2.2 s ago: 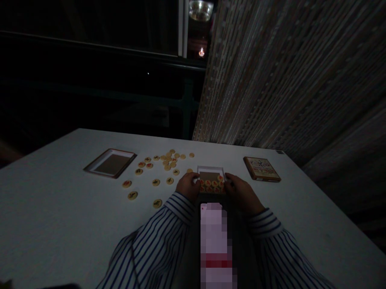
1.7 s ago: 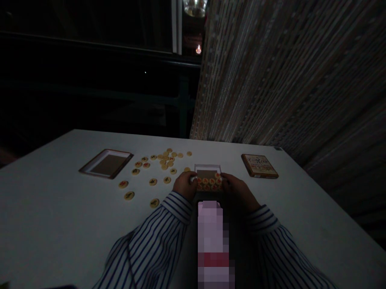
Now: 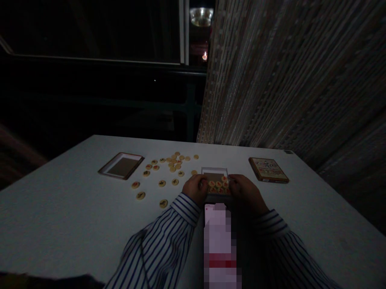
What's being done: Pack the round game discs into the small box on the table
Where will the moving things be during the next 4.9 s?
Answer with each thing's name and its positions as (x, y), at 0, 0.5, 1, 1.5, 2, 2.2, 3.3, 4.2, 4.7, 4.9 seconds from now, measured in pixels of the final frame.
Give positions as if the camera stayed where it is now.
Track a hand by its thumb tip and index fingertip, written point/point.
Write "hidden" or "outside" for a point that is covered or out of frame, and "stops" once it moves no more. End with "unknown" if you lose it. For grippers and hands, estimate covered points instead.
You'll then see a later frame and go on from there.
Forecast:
round wooden disc with red character: (156, 168) (156, 168) (156, 168) (156, 168) (156, 168) (156, 168) (156, 164) (193, 164) (211, 170) (213, 173)
left hand: (205, 182)/(207, 179) (204, 180)/(206, 175) (164, 159)/(165, 157) (140, 163)/(142, 159) (140, 165)/(144, 162) (140, 165)/(145, 162) (139, 165)/(142, 161) (155, 163)/(157, 160) (192, 173)/(194, 169) (205, 172)/(206, 168)
right hand: (232, 182)/(228, 176) (231, 181)/(228, 176) (233, 177)/(231, 175) (192, 165)/(191, 166) (161, 169)/(163, 167) (155, 169)/(160, 168) (155, 165)/(158, 163) (193, 168)/(191, 161) (210, 174)/(208, 167) (213, 176)/(210, 167)

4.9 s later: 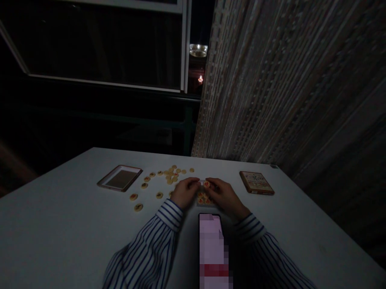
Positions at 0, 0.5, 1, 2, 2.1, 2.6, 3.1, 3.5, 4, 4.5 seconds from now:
round wooden disc with red character: (207, 185) (208, 183) (202, 178) (201, 181) (202, 181) (210, 180) (211, 184) (211, 186) stops
right hand: (207, 188)/(204, 180) (208, 186)/(205, 179) (202, 180)/(201, 179) (202, 183)/(199, 179) (203, 183)/(200, 180) (211, 182)/(209, 179) (213, 186)/(211, 184) (213, 188)/(212, 188) stops

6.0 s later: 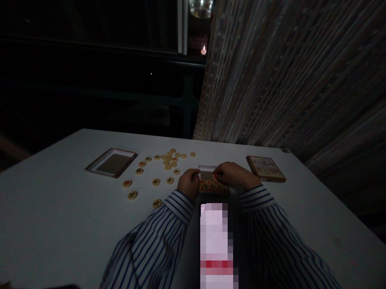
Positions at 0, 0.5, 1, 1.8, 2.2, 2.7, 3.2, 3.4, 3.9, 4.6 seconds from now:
left hand: (197, 176)/(201, 172) (196, 176)/(201, 172) (197, 176)/(201, 172) (184, 161)/(186, 158) (162, 160)/(163, 157) (158, 166)/(161, 160) (157, 167)/(161, 164) (156, 167)/(160, 163) (156, 162)/(160, 158) (161, 158)/(163, 155)
right hand: (220, 177)/(214, 176) (219, 177)/(214, 176) (220, 175)/(216, 175) (219, 163)/(216, 164) (212, 160)/(209, 159) (176, 162)/(174, 161) (168, 168)/(168, 167) (167, 168)/(168, 167) (168, 167)/(164, 162) (163, 157)/(161, 156)

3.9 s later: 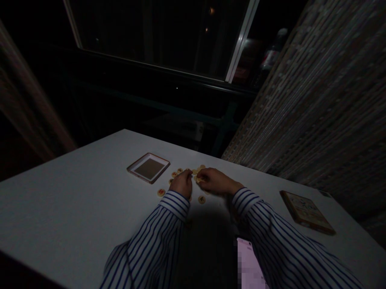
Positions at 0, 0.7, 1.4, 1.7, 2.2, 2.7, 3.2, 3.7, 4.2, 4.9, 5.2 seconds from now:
round wooden disc with red character: (198, 179) (200, 174) (196, 176) (191, 181) (191, 183) (191, 184) hidden hidden hidden hidden hidden
round wooden disc with red character: hidden hidden hidden hidden (205, 179) (205, 179) (205, 178) (201, 176) (201, 178) (214, 180) (216, 183)
left hand: (190, 177)/(192, 172) (198, 174)/(198, 171) (196, 178)/(196, 174) (191, 181)/(190, 180) (192, 185)/(188, 183) (194, 186)/(189, 184) (196, 183)/(195, 175) (201, 180)/(200, 175) (200, 181)/(200, 176) (197, 172)/(194, 169) (200, 175)/(197, 174)
right hand: (201, 184)/(197, 179) (203, 175)/(198, 173) (201, 175)/(197, 176) (205, 174)/(201, 175) (205, 184)/(208, 182) (205, 184)/(206, 182) (206, 179)/(204, 179) (204, 176)/(202, 177) (205, 178)/(202, 177) (215, 183)/(211, 181) (216, 183)/(214, 182)

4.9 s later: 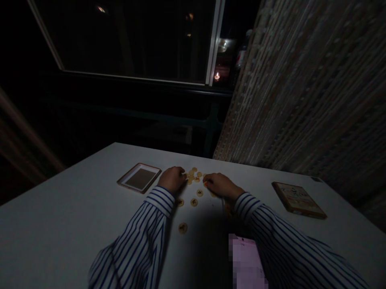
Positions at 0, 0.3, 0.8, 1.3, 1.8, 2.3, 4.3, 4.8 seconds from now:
round wooden game disc: hidden hidden hidden (189, 178) (186, 168) (183, 166) (177, 184) (176, 186)
left hand: (187, 175)/(185, 173) (191, 178)/(188, 178) (191, 183)/(189, 182) (191, 180)/(189, 183) (187, 168)/(188, 169) (182, 164)/(183, 166) (176, 187)/(177, 182) (175, 176)/(176, 171)
right hand: (206, 184)/(203, 183) (207, 183)/(207, 183) (209, 182)/(209, 182) (209, 178)/(207, 178) (207, 178)/(204, 177) (204, 178)/(201, 177) (203, 176)/(201, 177) (187, 177)/(185, 174)

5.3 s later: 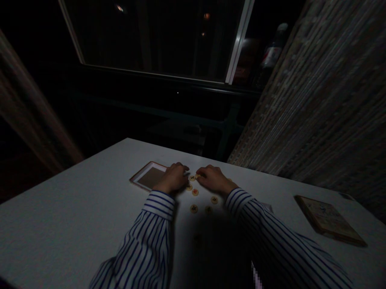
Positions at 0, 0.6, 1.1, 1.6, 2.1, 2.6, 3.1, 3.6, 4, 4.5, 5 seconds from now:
round wooden disc with black character: (198, 176) (201, 167) (202, 168) (200, 169) (196, 180) (186, 197) stops
round wooden disc with black character: hidden hidden hidden hidden hidden hidden hidden (205, 182) (203, 176) (204, 169) (206, 173)
left hand: (187, 177)/(189, 169) (200, 173)/(201, 163) (201, 172)/(202, 166) (200, 169)/(203, 167) (189, 172)/(189, 165) (189, 167)/(187, 163) (188, 168)/(187, 164) (192, 171)/(192, 166) (193, 170)/(195, 166) (202, 174)/(204, 166) (207, 175)/(207, 172)
right hand: (198, 177)/(197, 174) (204, 167)/(201, 166) (204, 168)/(202, 166) (203, 171)/(199, 166) (196, 185)/(195, 179) (187, 201)/(187, 196) (206, 179)/(203, 177) (204, 183)/(205, 183) (203, 176)/(202, 176) (206, 170)/(205, 170) (208, 171)/(206, 172)

